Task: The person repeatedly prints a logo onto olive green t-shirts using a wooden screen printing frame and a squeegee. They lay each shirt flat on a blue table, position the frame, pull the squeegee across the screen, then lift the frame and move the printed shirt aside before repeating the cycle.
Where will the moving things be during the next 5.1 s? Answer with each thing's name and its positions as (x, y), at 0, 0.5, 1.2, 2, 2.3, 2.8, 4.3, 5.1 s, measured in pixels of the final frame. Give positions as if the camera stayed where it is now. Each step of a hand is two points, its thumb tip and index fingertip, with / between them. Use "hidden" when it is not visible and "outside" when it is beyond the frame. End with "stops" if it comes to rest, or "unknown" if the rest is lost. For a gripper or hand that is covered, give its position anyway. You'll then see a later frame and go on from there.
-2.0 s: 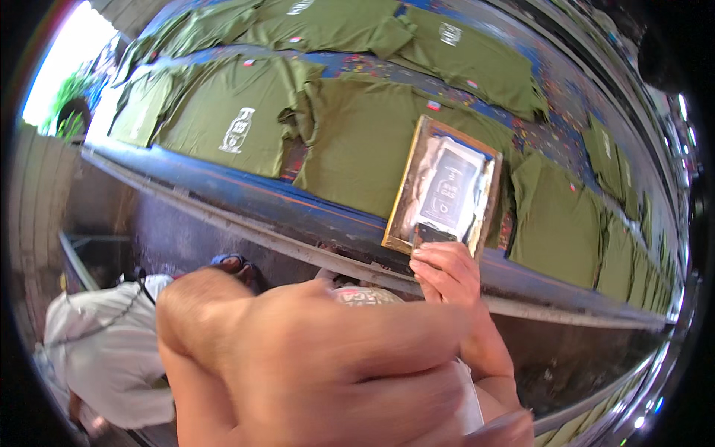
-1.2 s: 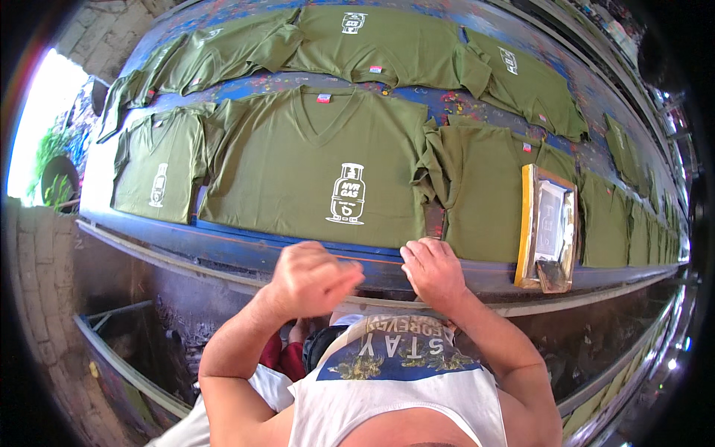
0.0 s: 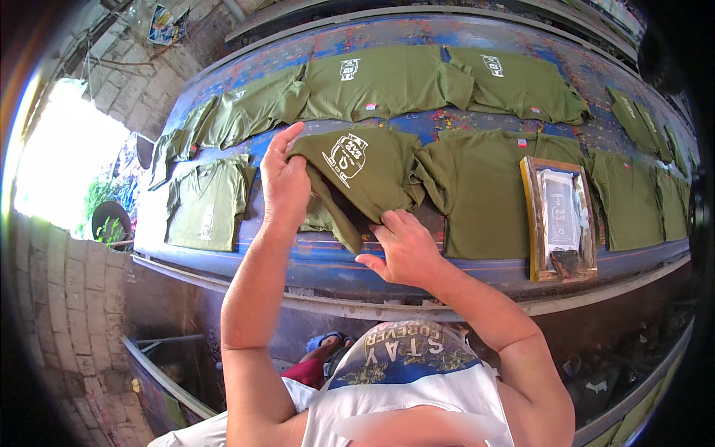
olive green printed t-shirt: (352, 173) (289, 159) (389, 55) (414, 86) stops
left hand: (297, 154)/(298, 125) (212, 115)/(216, 89) (318, 11)/(322, 4) (379, 144)/(363, 120) (473, 231)/(473, 181) (538, 364)/(582, 307) (220, 254)/(202, 230) (195, 201)/(191, 178)
right hand: (365, 253)/(377, 235) (349, 209)/(367, 203) (449, 9)/outside (460, 124)/(457, 118) (446, 90)/(444, 86) (406, 92)/(403, 92) (234, 228)/(235, 226) (294, 187)/(291, 179)

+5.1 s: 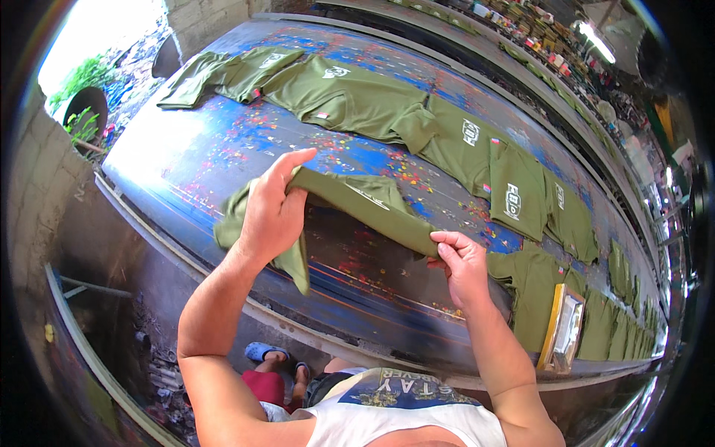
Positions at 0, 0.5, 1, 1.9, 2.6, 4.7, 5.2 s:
olive green printed t-shirt: (335, 210) (437, 244) (458, 256) (498, 302) (417, 112) (399, 119) (399, 119)
left hand: (295, 188)/(311, 151) (381, 145)/(395, 121) (405, 165)/(414, 132) (416, 226)/(421, 158) (376, 21)/(387, 15) (428, 272)/(425, 261) (426, 274)/(422, 267)
right hand: (435, 244)/(431, 232) (468, 267)/(477, 253) (435, 290)/(473, 249) (498, 271)/(521, 271) (466, 91)/(462, 84) unknown

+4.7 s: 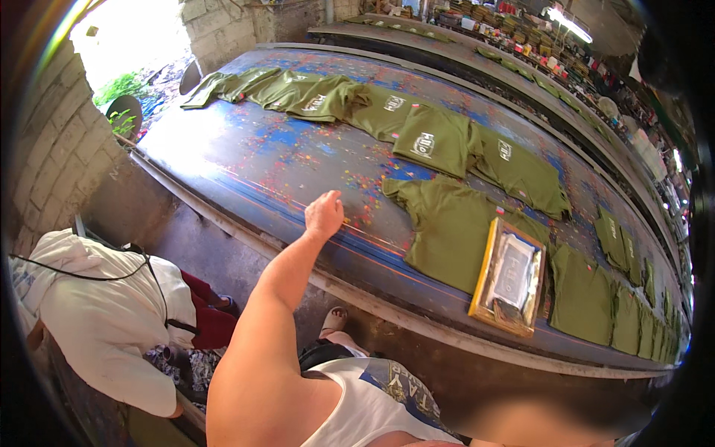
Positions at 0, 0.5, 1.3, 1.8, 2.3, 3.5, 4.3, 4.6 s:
wooden screen printing frame: (509, 276) (509, 276) (509, 276) (509, 276) (511, 279) (513, 273) (518, 276) (529, 274)
small wooden squeegee: (503, 313) (503, 313) (503, 313) (501, 312) (509, 281) (501, 268) (471, 325) (594, 352)
left hand: (338, 201)/(337, 194) (335, 202)/(334, 198) (411, 233)/(411, 221) (463, 256)/(455, 247) (468, 263)/(460, 250) (473, 274)/(466, 258) (468, 283)/(470, 261) (467, 284)/(478, 269)

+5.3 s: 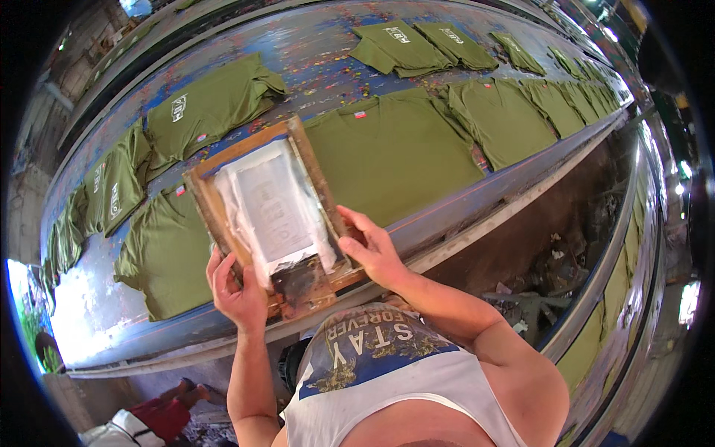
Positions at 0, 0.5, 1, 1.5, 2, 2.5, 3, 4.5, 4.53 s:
wooden screen printing frame: (274, 215) (432, 173) (435, 171) (428, 170) (431, 169) (431, 170) stops
small wooden squeegee: (304, 287) (304, 287) (304, 287) (304, 287) (304, 287) (304, 287) (304, 287) (416, 142) (414, 138)
left hand: (247, 269)/(233, 254) (402, 208)/(401, 189) (410, 204)/(408, 189) (401, 208)/(399, 195) (398, 208)/(395, 198) (397, 206)/(395, 201) (394, 206)/(388, 197) (387, 196)/(363, 185) (387, 197)/(362, 187)
right hand: (341, 242)/(339, 210) (475, 184)/(466, 174) (476, 183)/(470, 171) (465, 189)/(463, 173) (463, 191)/(462, 173) (464, 191)/(463, 172) (466, 210)/(464, 184) (431, 147)/(418, 138) (429, 141)/(417, 133)

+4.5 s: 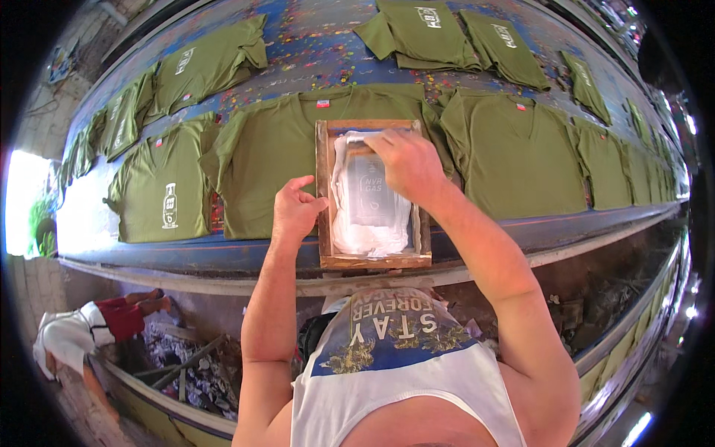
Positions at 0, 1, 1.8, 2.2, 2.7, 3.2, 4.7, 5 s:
wooden screen printing frame: (374, 193) (374, 193) (371, 196) (372, 195) (375, 191) (374, 191) (503, 178) (550, 189)
small wooden squeegee: (369, 146) (376, 215) (380, 222) (370, 193) (379, 196) (372, 191) (562, 236) (562, 236)
left hand: (326, 201)/(311, 181) (327, 200)/(315, 181) (324, 208)/(311, 188) (326, 205)/(312, 186) (327, 201)/(314, 182) (324, 199)/(310, 181) (467, 208)/(470, 186) (528, 210)/(537, 196)
right hand: (388, 156)/(373, 142) (402, 216)/(383, 209) (406, 217)/(384, 208) (395, 203)/(377, 192) (408, 195)/(391, 190) (399, 195)/(376, 185) (542, 210)/(539, 190) (579, 212)/(573, 200)

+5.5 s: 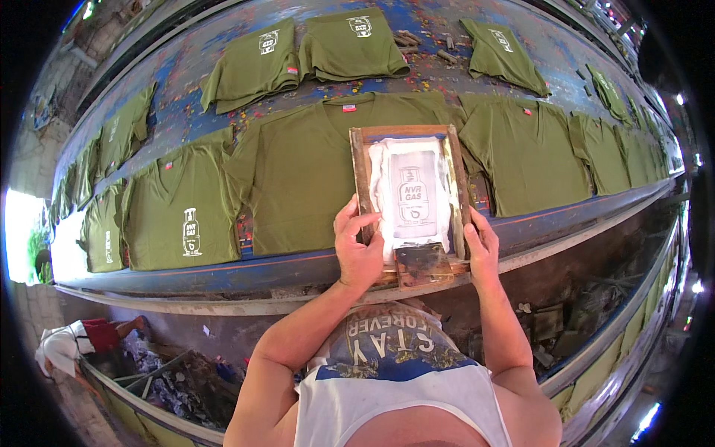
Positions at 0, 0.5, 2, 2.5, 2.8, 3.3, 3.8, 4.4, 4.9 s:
wooden screen printing frame: (411, 201) (405, 196) (402, 199) (390, 202) (392, 200) (402, 197) (402, 197) (396, 199) (367, 224)
small wooden squeegee: (423, 265) (423, 265) (406, 255) (407, 256) (407, 259) (399, 194) (394, 190) (404, 257) (386, 282)
left hand: (377, 231)/(378, 217) (364, 228)/(362, 218) (351, 213)/(335, 189) (362, 213)/(345, 179) (366, 208)/(350, 177) (351, 214)/(349, 192) (351, 213)/(349, 195) (356, 209)/(352, 188) (261, 245)/(256, 237)
right hand: (466, 225)/(466, 206) (449, 225)/(454, 203) (423, 275)/(411, 257) (433, 267)/(417, 253) (434, 270)/(418, 256) (418, 206)/(399, 191) (414, 200)/(395, 187) (413, 278)/(402, 259) (307, 300)/(304, 300)

